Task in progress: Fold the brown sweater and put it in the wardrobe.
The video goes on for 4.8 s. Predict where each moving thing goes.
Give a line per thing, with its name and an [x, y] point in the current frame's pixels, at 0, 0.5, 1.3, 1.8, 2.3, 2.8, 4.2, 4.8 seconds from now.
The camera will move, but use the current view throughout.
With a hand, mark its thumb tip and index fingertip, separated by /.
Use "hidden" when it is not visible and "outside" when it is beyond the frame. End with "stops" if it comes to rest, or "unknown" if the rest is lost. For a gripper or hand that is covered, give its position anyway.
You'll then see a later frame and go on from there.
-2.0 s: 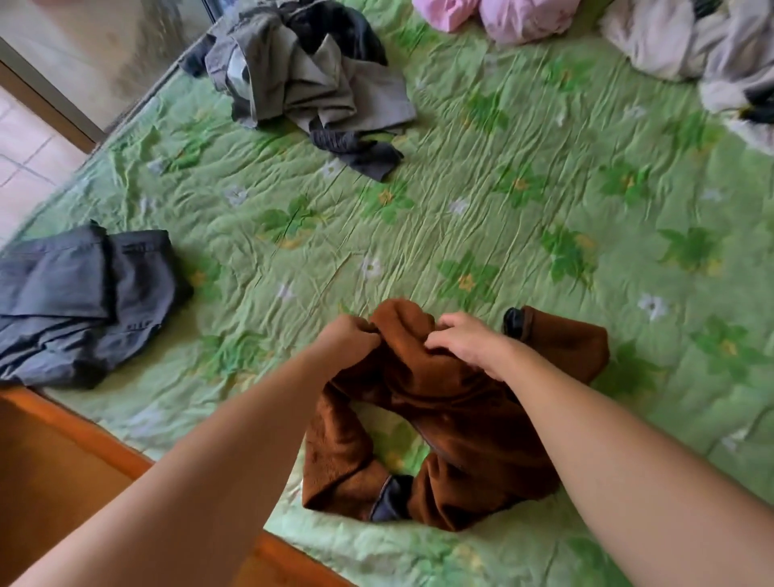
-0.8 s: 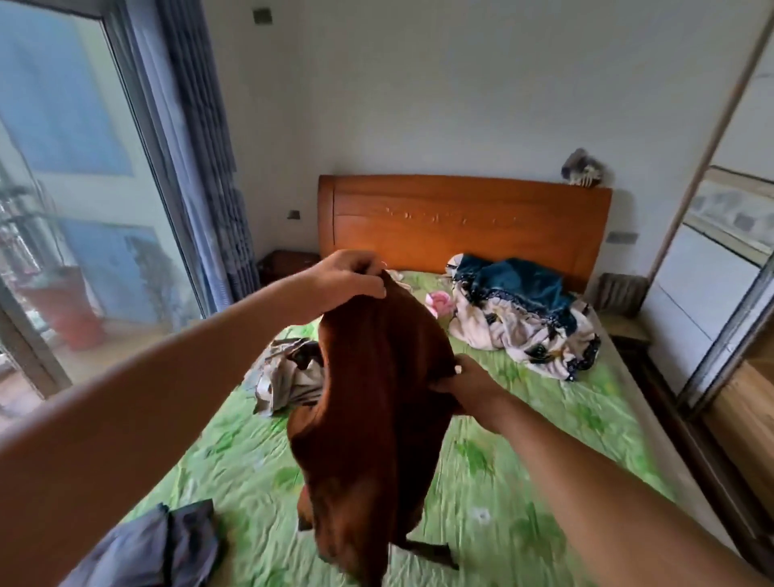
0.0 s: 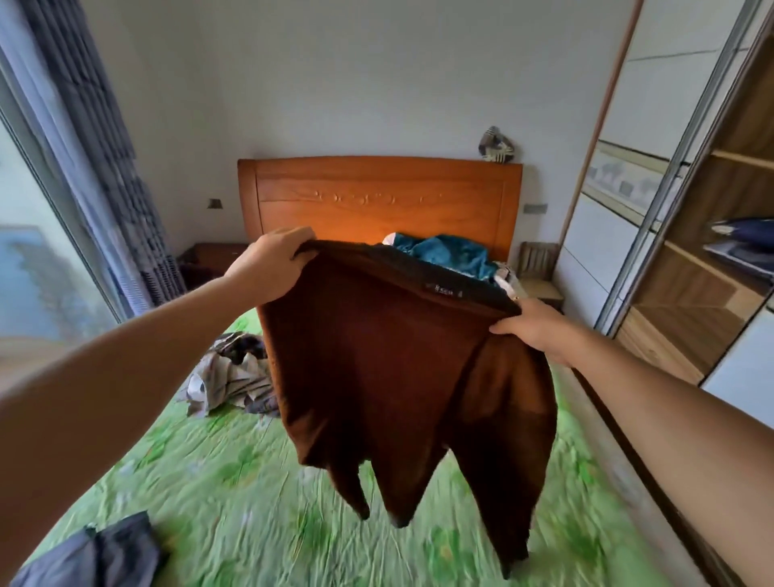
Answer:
brown sweater with grey trim: [405, 369] [427, 370] [439, 254] [432, 387] [435, 471] [432, 490] [435, 475] [431, 473]
left hand: [314, 252]/[311, 251] [342, 267]/[345, 260] [354, 203]/[356, 204] [360, 399]/[372, 402] [362, 560]/[374, 562] outside [372, 419]/[375, 410] [472, 476]/[479, 454]
right hand: [486, 328]/[490, 319] [531, 281]/[543, 287] [537, 187]/[539, 184] [501, 404]/[500, 403] [503, 577]/[504, 576] outside [487, 412]/[492, 415] [543, 432]/[547, 440]

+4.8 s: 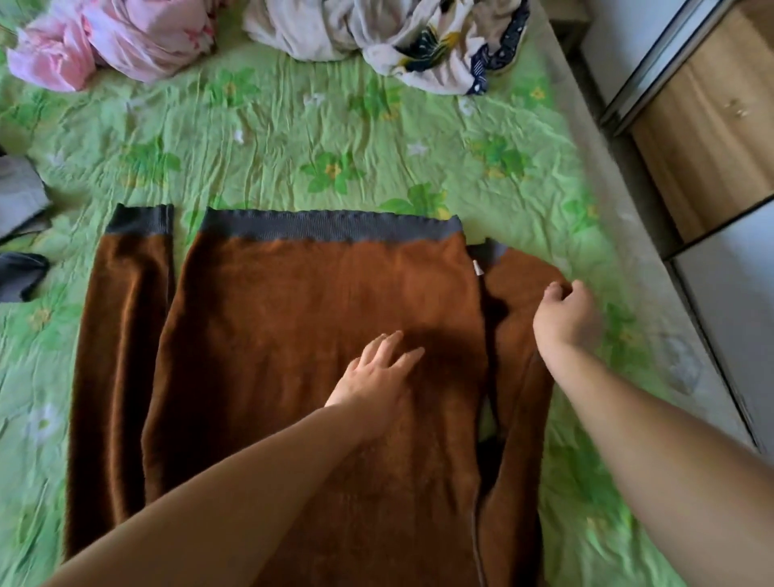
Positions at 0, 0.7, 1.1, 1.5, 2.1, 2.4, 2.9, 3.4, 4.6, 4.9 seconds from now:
brown sweater with grey trim: [321, 387] [334, 422] [319, 424] [321, 433] [292, 441] [295, 453] [286, 443] [329, 445] [264, 417] [226, 415]
left hand: [403, 386]/[419, 340] [498, 453]/[498, 446] [475, 439]/[484, 419] [456, 429]/[452, 410] [365, 433]/[345, 402] [377, 473]/[385, 443] [370, 447]/[375, 411] [363, 349]/[347, 314] [86, 561]/[88, 534] [56, 585]/[71, 552]
right hand: [558, 286]/[559, 298] [538, 351]/[512, 363] [494, 381]/[483, 388] [533, 359]/[537, 367] [433, 489]/[436, 472] [467, 477]/[492, 433] [461, 408]/[473, 393] [404, 281]/[400, 228] [95, 453]/[73, 425] [44, 460]/[87, 426]

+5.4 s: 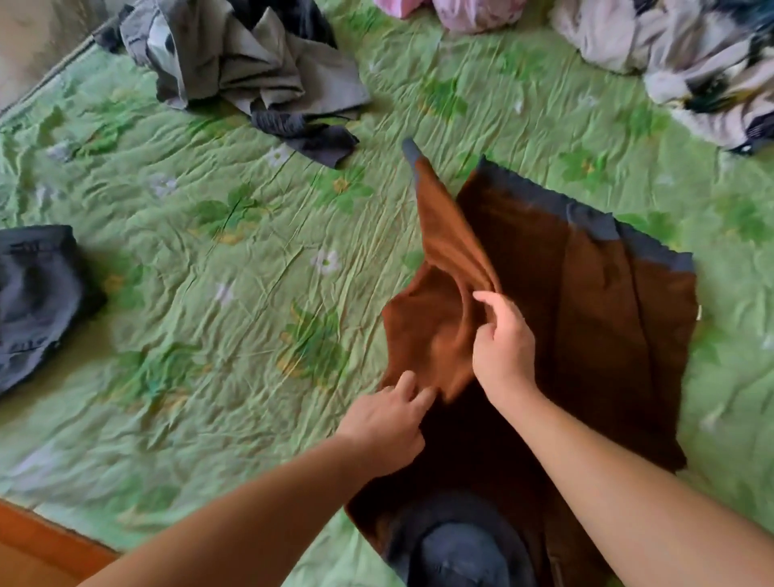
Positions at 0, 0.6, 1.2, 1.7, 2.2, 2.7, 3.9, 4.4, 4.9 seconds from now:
brown sweater with grey trim: [550, 375] [519, 373] [528, 349] [529, 357] [523, 386] [524, 390] [561, 309] [538, 420] [532, 431]
left hand: [420, 427]/[431, 385] [434, 283]/[441, 276] [443, 244]/[445, 231] [466, 279]/[460, 258] [444, 323]/[440, 281] [397, 465]/[401, 419] [453, 345]/[474, 326] [472, 478]/[456, 432] [436, 355]/[447, 353]
right hand: [493, 329]/[476, 296] [496, 273]/[480, 263] [542, 249]/[544, 222] [569, 253]/[576, 230] [557, 417]/[576, 388] [557, 534]/[579, 496] [617, 418]/[600, 404] [579, 528]/[587, 521] [623, 427]/[632, 431]

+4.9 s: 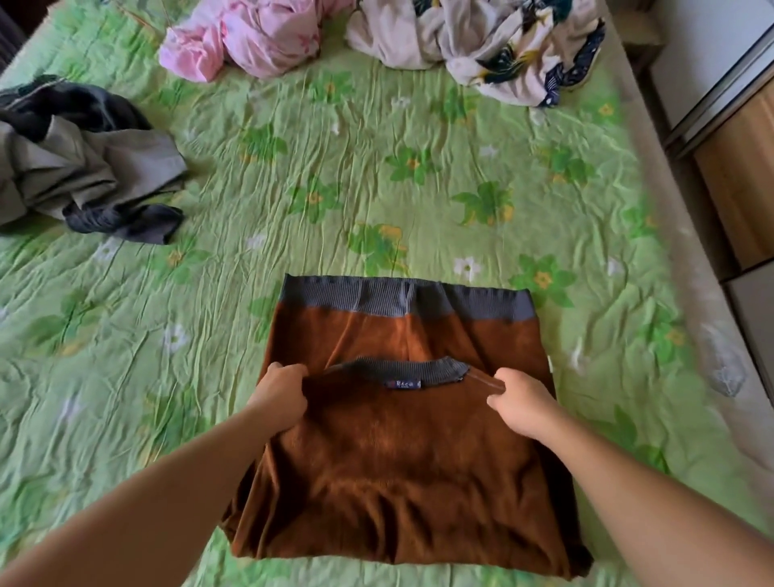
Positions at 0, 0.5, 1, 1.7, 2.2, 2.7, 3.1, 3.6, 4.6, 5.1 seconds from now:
brown sweater with grey trim: [405, 436] [407, 381] [404, 375] [404, 391] [399, 386] [405, 373] [454, 395] [484, 393] [476, 399] [383, 395]
left hand: [295, 395]/[309, 388] [312, 291]/[312, 262] [372, 362]/[365, 323] [267, 432]/[258, 424] [281, 438]/[250, 424] [293, 449]/[283, 419] [458, 465]/[438, 412] [548, 492]/[538, 440] [443, 452]/[417, 375] [325, 369]/[314, 322]
right hand: [493, 399]/[499, 401] [500, 304]/[516, 285] [439, 363]/[448, 325] [531, 443]/[556, 449] [384, 397]/[372, 353] [270, 366]/[279, 343] [441, 340]/[406, 322] [507, 353]/[524, 330] [499, 359]/[532, 343] [409, 416]/[416, 415]

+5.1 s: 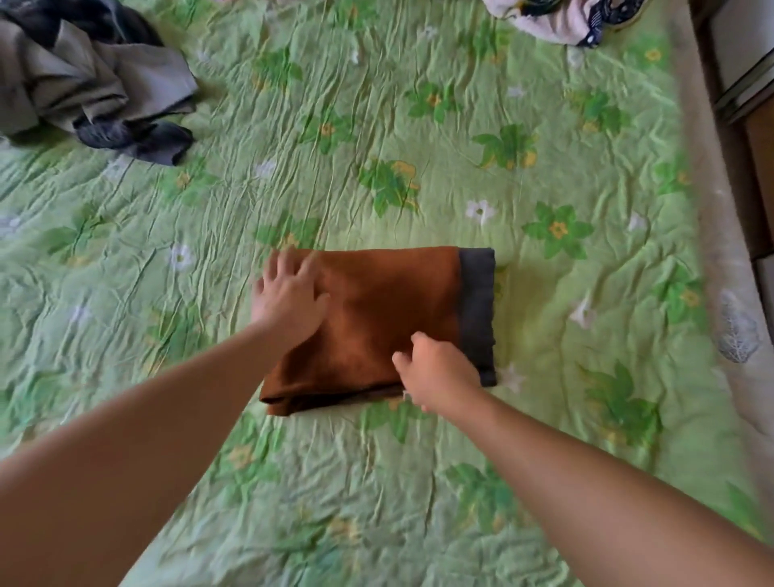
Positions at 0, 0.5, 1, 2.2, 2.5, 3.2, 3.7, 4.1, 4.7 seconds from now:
left hand: [326, 294]/[318, 247] [336, 336]/[319, 295] [311, 316]/[284, 275] unknown
right hand: [405, 345]/[413, 348] [380, 306]/[397, 259] [458, 302]/[493, 292] unknown

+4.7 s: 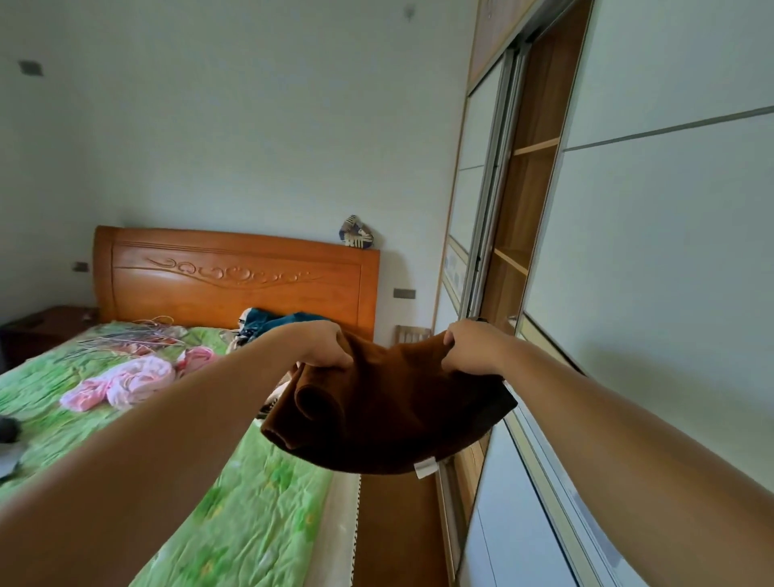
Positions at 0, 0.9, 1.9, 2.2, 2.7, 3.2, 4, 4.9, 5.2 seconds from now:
brown sweater with grey trim: [387, 405] [391, 275] [508, 238] [536, 241] [558, 258] [563, 253] [603, 256] [575, 241] [575, 241]
left hand: [350, 363]/[343, 349] [374, 254]/[369, 251] [495, 221]/[500, 218] [524, 220]/[532, 216] [543, 247]/[551, 244] [543, 259]/[560, 248] [583, 265]/[600, 253] [558, 242]/[565, 243] [552, 245]/[558, 246]
right hand: [441, 365]/[445, 350] [419, 252]/[423, 248] [537, 230]/[539, 226] [566, 231]/[572, 229] [563, 259]/[590, 255] [547, 261]/[574, 256] [587, 263]/[616, 262] [583, 253]/[607, 255] [575, 255]/[598, 258]

